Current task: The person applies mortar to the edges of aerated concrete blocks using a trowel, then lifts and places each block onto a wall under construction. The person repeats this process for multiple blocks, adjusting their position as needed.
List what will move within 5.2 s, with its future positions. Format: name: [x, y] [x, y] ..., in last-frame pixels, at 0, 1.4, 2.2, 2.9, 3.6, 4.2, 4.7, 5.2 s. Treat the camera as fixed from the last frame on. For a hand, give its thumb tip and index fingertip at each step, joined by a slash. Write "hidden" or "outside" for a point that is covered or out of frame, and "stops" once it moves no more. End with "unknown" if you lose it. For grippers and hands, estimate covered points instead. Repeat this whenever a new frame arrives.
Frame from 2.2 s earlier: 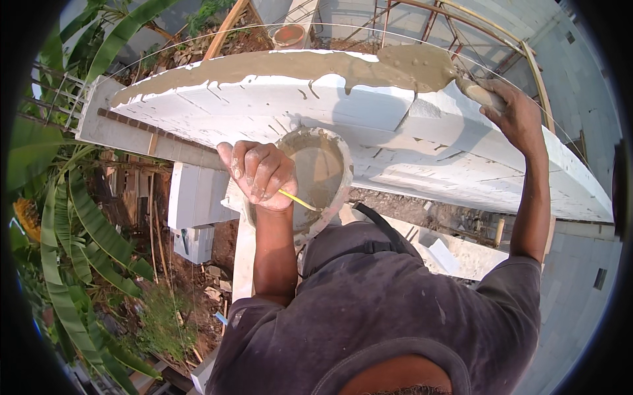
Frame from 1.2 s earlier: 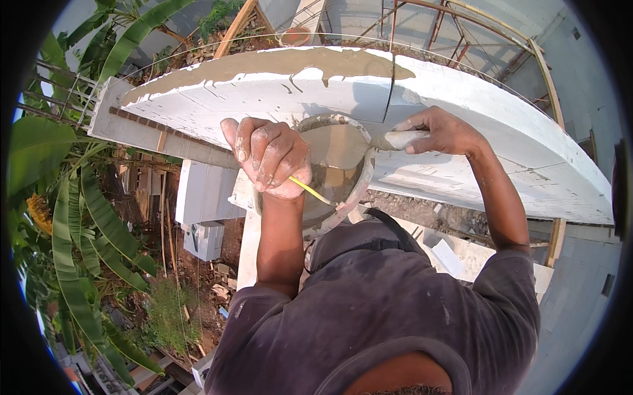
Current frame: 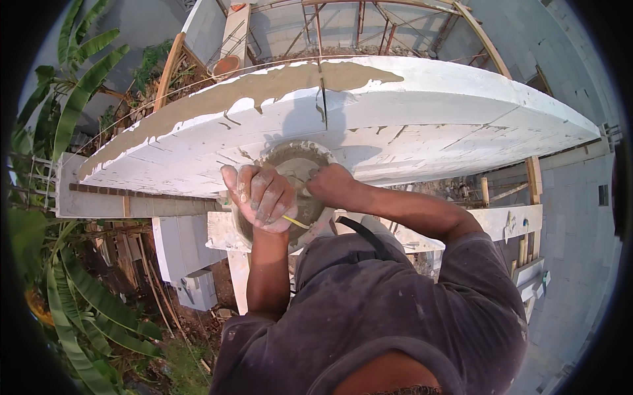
mortar trowel with wooden handle: [305, 178] [441, 61] [365, 171] [426, 78] [425, 59] [330, 209] [237, 222] [237, 222]
mortar bucket with yellow handle: [295, 190] [368, 193] [377, 193] [379, 189] [335, 207] [288, 230] [243, 237] [237, 233]
left hand: [224, 165]/[244, 198] [299, 175]/[328, 202] [338, 165]/[363, 192] [332, 175]/[358, 199] [303, 190]/[322, 205] [268, 223]/[280, 226] [226, 236]/[232, 236] [227, 237]/[231, 237]
right hand: [326, 191]/[323, 186] [504, 105]/[504, 86] [419, 181]/[412, 173] [500, 122]/[497, 102] [474, 107]/[471, 87] [328, 214]/[319, 203] [443, 206]/[445, 202] [423, 217]/[429, 217]

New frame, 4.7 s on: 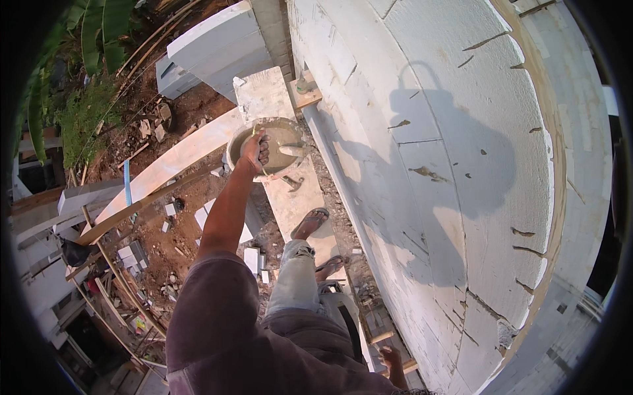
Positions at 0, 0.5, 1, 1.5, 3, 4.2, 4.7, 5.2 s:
mortar bucket with yellow handle: [269, 148] [266, 123] stops
cut aerated concrete block: [350, 340] [350, 340] [350, 340] [350, 340] [346, 325] [411, 326] [373, 306] [289, 261]
left hand: [263, 130]/[267, 139] [257, 117]/[258, 121] [298, 194]/[290, 190] [350, 206]/[347, 202] [306, 216]/[301, 209] [415, 271]/[417, 278] [321, 260]/[348, 258] [233, 238]/[263, 230]
right hand: [380, 351]/[383, 348] [373, 353]/[372, 353] [392, 335]/[388, 330] [345, 342]/[344, 331] [340, 317]/[349, 312] [391, 358]/[437, 343] [381, 337]/[424, 298] [323, 288]/[334, 231]

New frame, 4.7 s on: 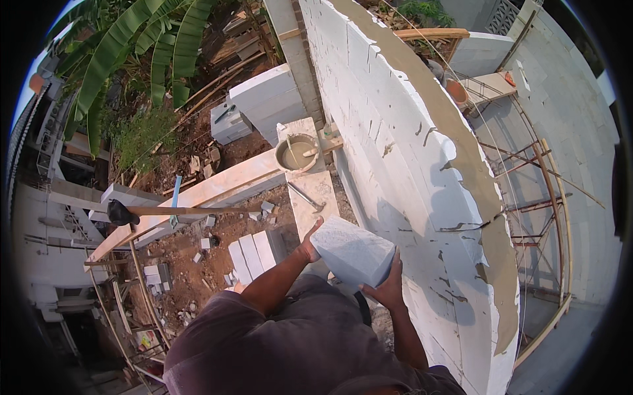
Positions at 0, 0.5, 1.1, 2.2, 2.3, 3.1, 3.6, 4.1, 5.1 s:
mortar trowel with wooden handle: [309, 153] [309, 153] [309, 153] [313, 158] [312, 159] [300, 180] [309, 170] [308, 156] [308, 156]
cut aerated concrete block: [353, 251] [300, 222] [293, 200] [305, 194] [304, 194] [298, 191] [298, 197] [298, 204] [269, 158]
left hand: [319, 216]/[341, 224] [261, 206]/[283, 205] [262, 199]/[273, 197] [281, 191]/[283, 196] [280, 190]/[283, 195] [271, 191]/[279, 191] [271, 196]/[278, 195] [271, 202]/[278, 201] [232, 147]/[253, 149]
right hand: [361, 288]/[400, 249] [317, 240]/[329, 198] [305, 196]/[302, 176] [312, 161]/[313, 154] [313, 161]/[314, 155] [316, 168]/[306, 165] [320, 167]/[311, 161] [316, 190]/[307, 175] [299, 136]/[289, 141]

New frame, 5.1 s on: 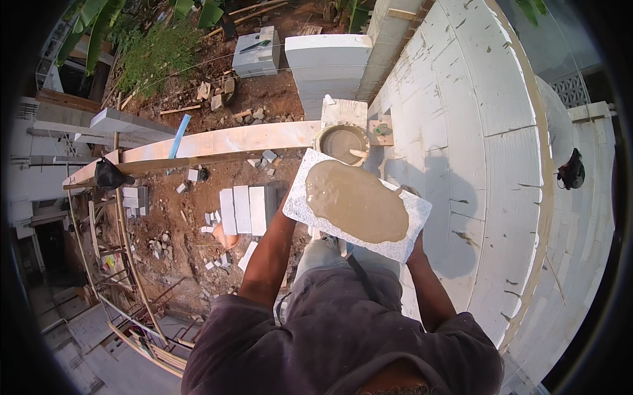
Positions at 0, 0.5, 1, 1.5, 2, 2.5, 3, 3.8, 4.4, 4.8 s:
cut aerated concrete block: [356, 205] [461, 149] [569, 86] hidden hidden outside outside outside outside outside
left hand: [302, 160]/[324, 164] [394, 90]/[410, 102] outside/[499, 4] unknown
right hand: [413, 214]/[392, 202] [441, 205]/[453, 179] [547, 126]/[579, 124] unknown

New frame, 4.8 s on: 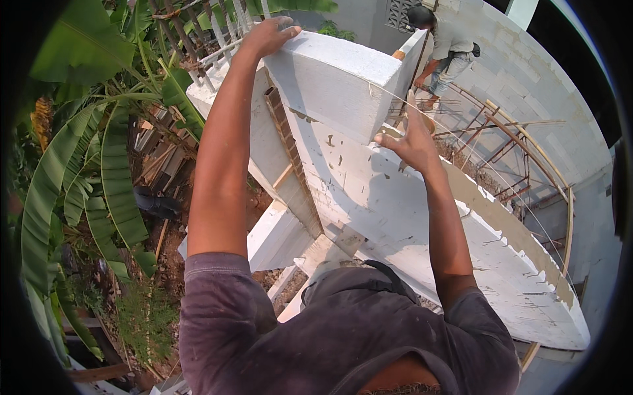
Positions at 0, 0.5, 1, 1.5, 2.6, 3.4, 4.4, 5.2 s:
left hand: [299, 29]/[288, 22] [303, 45]/[287, 35] [301, 45]/[286, 34] [299, 45]/[284, 34] [292, 45]/[277, 36] [248, 120]/[224, 113] [337, 334]/[338, 333] [393, 376]/[394, 373]
right hand: [377, 142]/[410, 101] [366, 133]/[402, 82] [364, 133]/[401, 83] [363, 131]/[398, 83] [359, 132]/[394, 83] [395, 257]/[395, 227] [430, 288]/[429, 284] [415, 283]/[413, 278]

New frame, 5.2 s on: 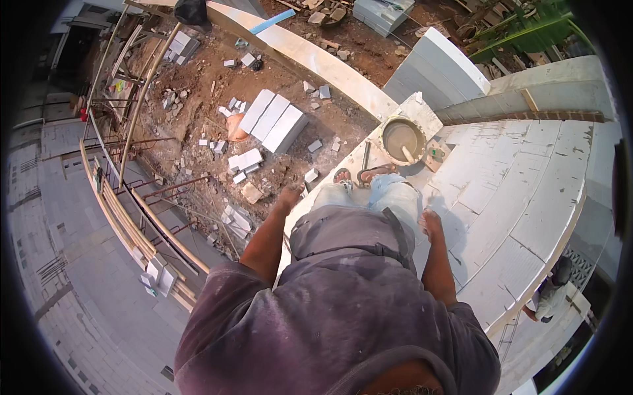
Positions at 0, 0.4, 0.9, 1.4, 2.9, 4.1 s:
left hand: [303, 186]/[305, 187] [299, 209]/[301, 207] [313, 252]/[313, 251] [292, 286]/[293, 283] [260, 322]/[261, 319] [222, 340]/[226, 338]
right hand: [424, 213]/[424, 210] [412, 189]/[411, 185] [383, 148]/[384, 143] [313, 189]/[312, 183] [202, 299]/[201, 295] [178, 309]/[178, 306]

